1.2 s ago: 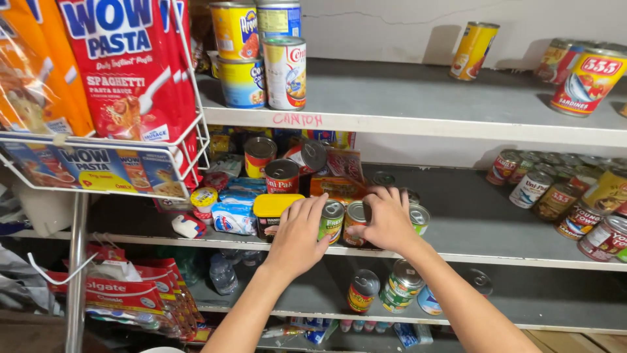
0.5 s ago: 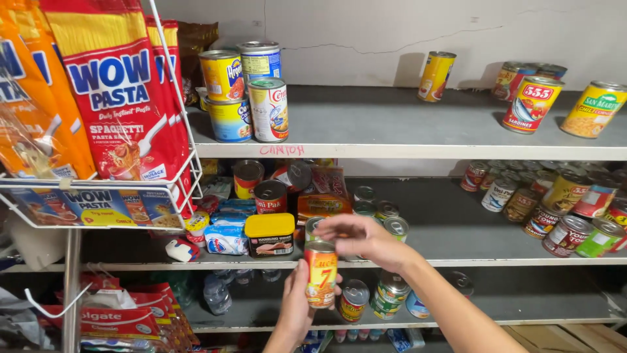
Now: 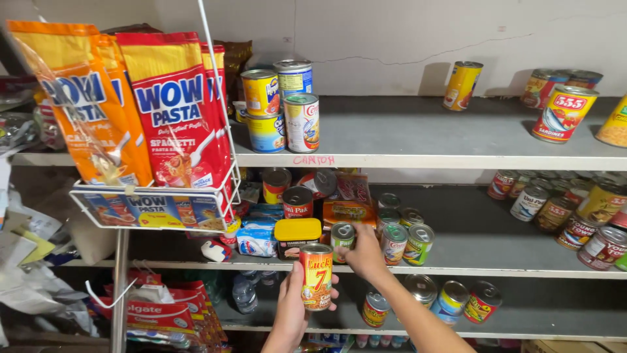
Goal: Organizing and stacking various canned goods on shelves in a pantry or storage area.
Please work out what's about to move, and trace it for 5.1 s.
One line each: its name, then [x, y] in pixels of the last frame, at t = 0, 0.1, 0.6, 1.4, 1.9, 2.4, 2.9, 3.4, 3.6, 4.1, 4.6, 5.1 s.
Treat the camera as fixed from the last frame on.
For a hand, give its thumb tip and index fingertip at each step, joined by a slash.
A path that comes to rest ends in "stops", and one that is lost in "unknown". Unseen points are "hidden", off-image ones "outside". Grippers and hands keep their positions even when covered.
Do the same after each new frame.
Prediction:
orange Lucky 7 can: [316, 277] [313, 277] [330, 285] outside outside hidden hidden hidden hidden hidden hidden hidden
green Fresca sardines can: [343, 242] [343, 243] [384, 281] outside hidden hidden hidden hidden hidden hidden hidden hidden
left hand: [295, 262]/[324, 265] [292, 261]/[322, 264] [307, 267]/[339, 269] outside outside unknown
right hand: [337, 248]/[352, 221] [336, 249]/[352, 223] [374, 267]/[379, 252] outside unknown

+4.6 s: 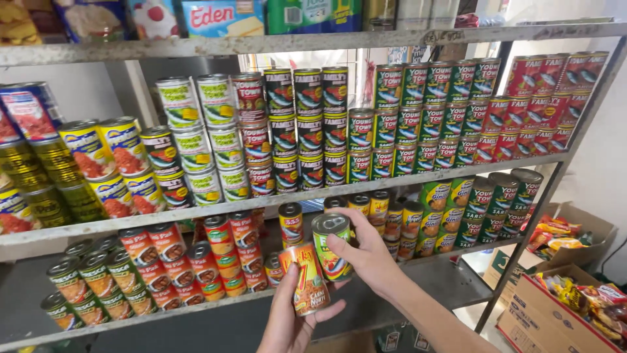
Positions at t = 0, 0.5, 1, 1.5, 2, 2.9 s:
orange Lucky 7 can: [305, 279] [341, 212] [356, 176] [363, 163] [377, 157] [337, 187]
green Fresca sardines can: [333, 247] [380, 180] [393, 140] [398, 130] [411, 121] [381, 81]
left hand: [292, 263]/[316, 253] [329, 202]/[347, 200] [339, 164]/[361, 158] [342, 152]/[371, 145] [358, 146]/[384, 139] [316, 176]/[337, 163]
right hand: [330, 238]/[329, 215] [382, 180]/[383, 170] [404, 135]/[400, 129] [402, 138]/[398, 114] [422, 115]/[422, 103] [385, 72]/[386, 64]

